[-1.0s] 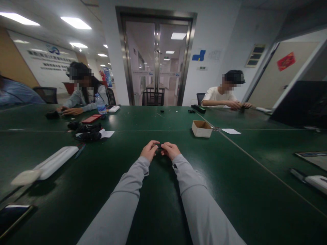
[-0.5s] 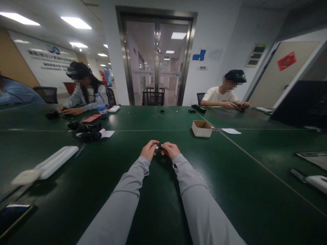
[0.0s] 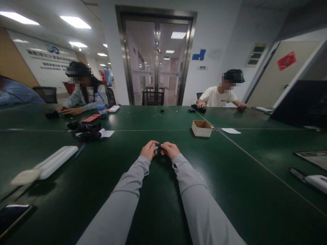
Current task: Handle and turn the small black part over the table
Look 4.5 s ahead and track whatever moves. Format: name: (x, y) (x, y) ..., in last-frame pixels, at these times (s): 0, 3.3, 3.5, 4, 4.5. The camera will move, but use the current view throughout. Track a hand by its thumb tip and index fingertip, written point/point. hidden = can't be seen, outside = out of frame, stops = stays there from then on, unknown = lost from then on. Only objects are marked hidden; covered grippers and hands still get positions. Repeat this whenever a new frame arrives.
left hand: (155, 144)/(158, 144) (95, 163)/(95, 154) (151, 149)/(152, 143) (158, 144)/(158, 143) (158, 145)/(156, 143)
right hand: (160, 145)/(162, 146) (160, 153)/(161, 150) (159, 155)/(162, 152) (158, 151)/(158, 147) (160, 146)/(162, 142)

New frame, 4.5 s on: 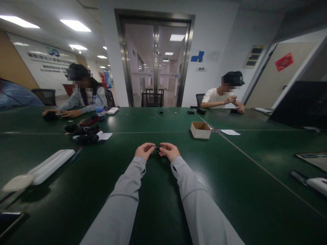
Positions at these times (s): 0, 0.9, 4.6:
left hand: (156, 147)/(154, 146) (153, 144)/(152, 151) (160, 183)/(161, 182)

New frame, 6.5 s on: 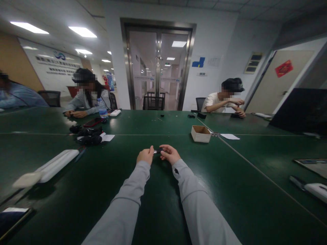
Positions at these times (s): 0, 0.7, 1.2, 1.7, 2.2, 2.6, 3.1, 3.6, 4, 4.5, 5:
left hand: (153, 146)/(154, 157) (153, 147)/(154, 156) (156, 149)/(156, 149) (156, 150)/(156, 147) (156, 150)/(156, 146) (156, 149)/(156, 147) (156, 149)/(157, 146) (156, 150)/(157, 146) (157, 151)/(157, 146) (155, 149)/(158, 147) (157, 150)/(159, 149)

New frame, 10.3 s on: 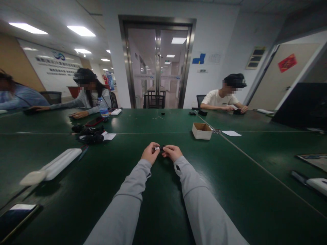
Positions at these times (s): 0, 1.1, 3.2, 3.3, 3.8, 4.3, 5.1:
small black part with metal clip: (160, 149) (214, 179) (159, 153) (157, 152) (156, 148) (160, 149) (160, 149)
left hand: (159, 150)/(159, 146) (104, 191)/(109, 180) (160, 149)/(160, 151) (159, 147)/(159, 149) (156, 143)/(154, 143) (159, 144)/(156, 146) (158, 144)/(156, 149)
right hand: (162, 148)/(165, 148) (210, 182)/(216, 179) (217, 159)/(224, 139) (186, 157)/(191, 143) (158, 147)/(160, 146) (162, 147)/(164, 144) (162, 147)/(163, 144)

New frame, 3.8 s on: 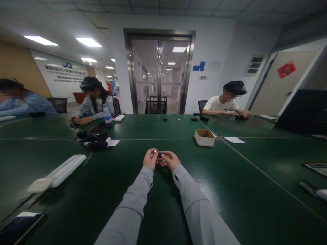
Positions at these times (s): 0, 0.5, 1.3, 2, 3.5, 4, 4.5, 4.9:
left hand: (159, 150)/(157, 150) (161, 151)/(159, 153) (160, 151)/(158, 156) (159, 151)/(158, 159) (162, 155)/(160, 151) (162, 154)/(160, 149) (161, 155)/(160, 149) (161, 153)/(163, 153)

